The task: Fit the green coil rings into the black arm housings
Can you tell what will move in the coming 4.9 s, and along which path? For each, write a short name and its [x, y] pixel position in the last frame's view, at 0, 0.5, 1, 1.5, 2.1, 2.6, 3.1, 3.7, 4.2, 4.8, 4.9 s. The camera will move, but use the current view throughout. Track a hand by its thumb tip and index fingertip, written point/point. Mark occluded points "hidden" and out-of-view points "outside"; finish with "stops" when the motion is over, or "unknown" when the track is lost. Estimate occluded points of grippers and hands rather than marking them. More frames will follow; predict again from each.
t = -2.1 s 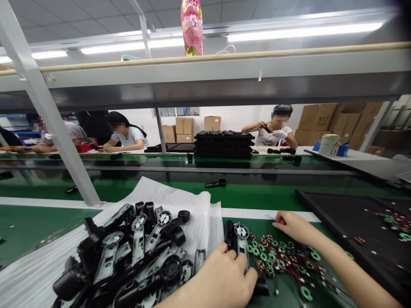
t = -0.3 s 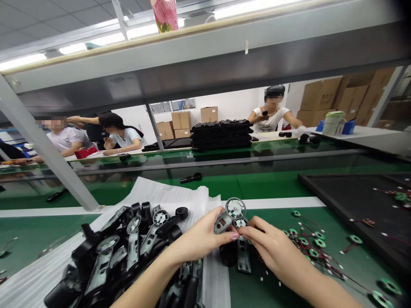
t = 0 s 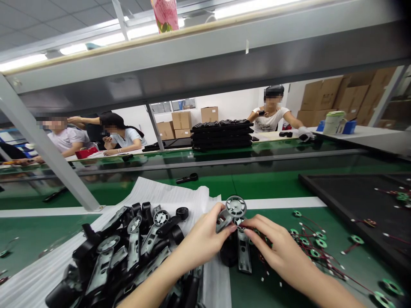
black arm housing: [229, 216] [221, 212] [236, 218] [239, 221] [240, 222] [240, 223] [240, 224] [240, 223] [239, 225] [239, 228] [239, 230]
left hand: [237, 225]/[235, 219] [239, 215]/[231, 217] [241, 224]/[241, 220] [251, 236]/[246, 217] [248, 236]/[243, 220] [247, 234]/[244, 220] [241, 229]/[244, 220] [239, 228]/[244, 230] unknown
right hand: [248, 232]/[241, 234] [241, 236]/[239, 246] [253, 231]/[251, 237] [253, 230]/[250, 234] [253, 227]/[251, 231] [255, 225]/[249, 226] [256, 224]/[250, 227] [253, 227]/[248, 231] [255, 228]/[250, 230] [255, 227]/[249, 232] [254, 228]/[247, 234]

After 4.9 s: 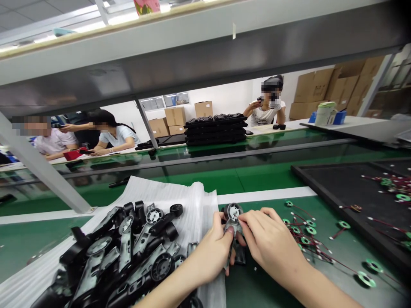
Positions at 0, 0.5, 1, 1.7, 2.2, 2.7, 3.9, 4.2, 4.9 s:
black arm housing: [231, 224] [233, 227] [233, 226] [234, 230] [232, 225] [226, 217] [232, 224] stops
green coil ring with wire: hidden hidden hidden hidden [254, 225] [246, 222] [239, 220] stops
left hand: [236, 224]/[234, 222] [238, 227]/[237, 226] [237, 226]/[236, 228] [238, 233]/[237, 233] [237, 228]/[236, 218] [227, 224]/[232, 214] [241, 228]/[238, 217] [241, 227]/[241, 221] [240, 230]/[237, 217]
right hand: [245, 222]/[239, 227] [248, 216]/[246, 222] [246, 224]/[240, 232] [243, 227]/[242, 236] [242, 223]/[240, 231] [240, 230]/[233, 217] [241, 219]/[235, 208] [242, 222]/[234, 208] [240, 217]/[236, 215]

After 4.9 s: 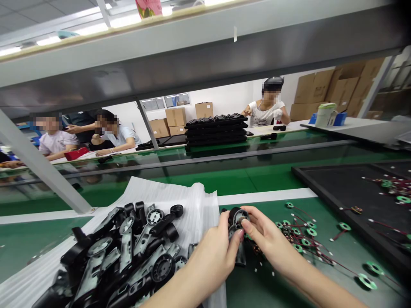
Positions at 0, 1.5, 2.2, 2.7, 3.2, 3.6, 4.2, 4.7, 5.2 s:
black arm housing: [234, 226] [235, 227] [154, 192] stops
black arm housing: [241, 255] [241, 255] [241, 255] [241, 255] [239, 238] [210, 225] [194, 211] [204, 211] [203, 203]
green coil ring with wire: [240, 221] [240, 220] [180, 186] [180, 186] [180, 186] [180, 186] [180, 186] [180, 186] hidden
left hand: [241, 231]/[238, 218] [243, 228]/[241, 221] [202, 198]/[205, 195] [196, 192]/[203, 193] [229, 228]/[222, 220] [224, 205]/[224, 205] [219, 203]/[213, 211] [228, 218]/[220, 219] [222, 210]/[218, 208]
right hand: [241, 218]/[237, 217] [243, 219]/[238, 215] [219, 175]/[220, 173] [236, 213]/[233, 215] [236, 204]/[232, 210] [248, 186]/[245, 185] unknown

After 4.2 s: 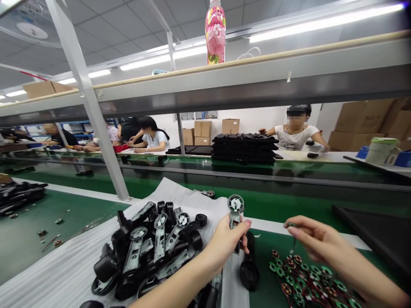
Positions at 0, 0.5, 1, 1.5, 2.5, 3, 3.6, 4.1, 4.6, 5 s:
black arm housing: [236, 221] [248, 223] [246, 215] [249, 225] [253, 234] [265, 245] [263, 242] [263, 245] [264, 243] [257, 232]
left hand: [253, 220]/[245, 226] [264, 237]/[253, 237] [257, 227]/[250, 225] [261, 247]/[253, 239] [270, 243]/[261, 241] [279, 262]/[276, 247] [271, 251]/[267, 248] [264, 246]/[265, 252] [263, 250]/[259, 257] [250, 238]/[252, 241]

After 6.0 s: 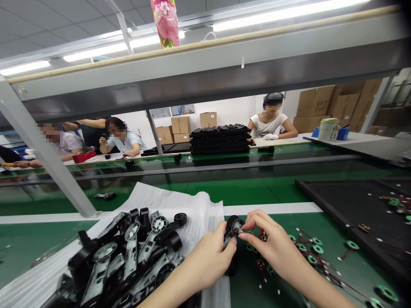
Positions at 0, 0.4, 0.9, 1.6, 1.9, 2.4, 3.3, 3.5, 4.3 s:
black arm housing: [231, 233] [233, 234] [236, 236] [237, 194] [207, 194] stops
black arm housing: [231, 265] [231, 265] [231, 265] [231, 265] [219, 256] [226, 247] [217, 220] [220, 222] [197, 216]
green coil ring with wire: [240, 232] [242, 229] [244, 231] [244, 194] [206, 195] [206, 195] [206, 195] [206, 195] hidden
green coil ring with wire: hidden hidden hidden hidden hidden hidden [250, 212] [249, 214] [226, 230]
left hand: [236, 239]/[234, 243] [240, 240]/[237, 241] [241, 245]/[236, 240] [210, 239]/[234, 232] [218, 247]/[233, 247] [226, 239]/[236, 233] [239, 226]/[236, 228] [241, 234]/[239, 233] [221, 209]/[218, 217]
right hand: [243, 232]/[246, 235] [242, 230]/[245, 223] [243, 234]/[240, 220] [242, 188]/[241, 187] [228, 194]/[229, 191] [249, 235]/[247, 234] [248, 211]/[247, 217] [247, 212]/[247, 218] [227, 234]/[227, 236]

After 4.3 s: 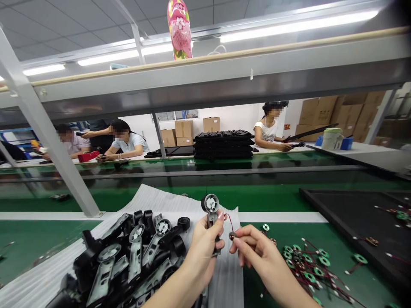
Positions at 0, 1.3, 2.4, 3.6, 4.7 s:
black arm housing: [212, 218] [224, 224] [234, 240] [237, 239] [243, 241]
green coil ring with wire: [232, 235] [240, 232] [248, 230] [246, 233] [247, 239]
left hand: [228, 213]/[224, 222] [222, 210]/[239, 221] [236, 220]/[245, 232] [238, 227]/[245, 238] [239, 235]/[237, 252]
right hand: [233, 239]/[233, 242] [242, 232]/[244, 238] [248, 225]/[242, 227] [248, 234]/[245, 233] [246, 238]/[243, 229]

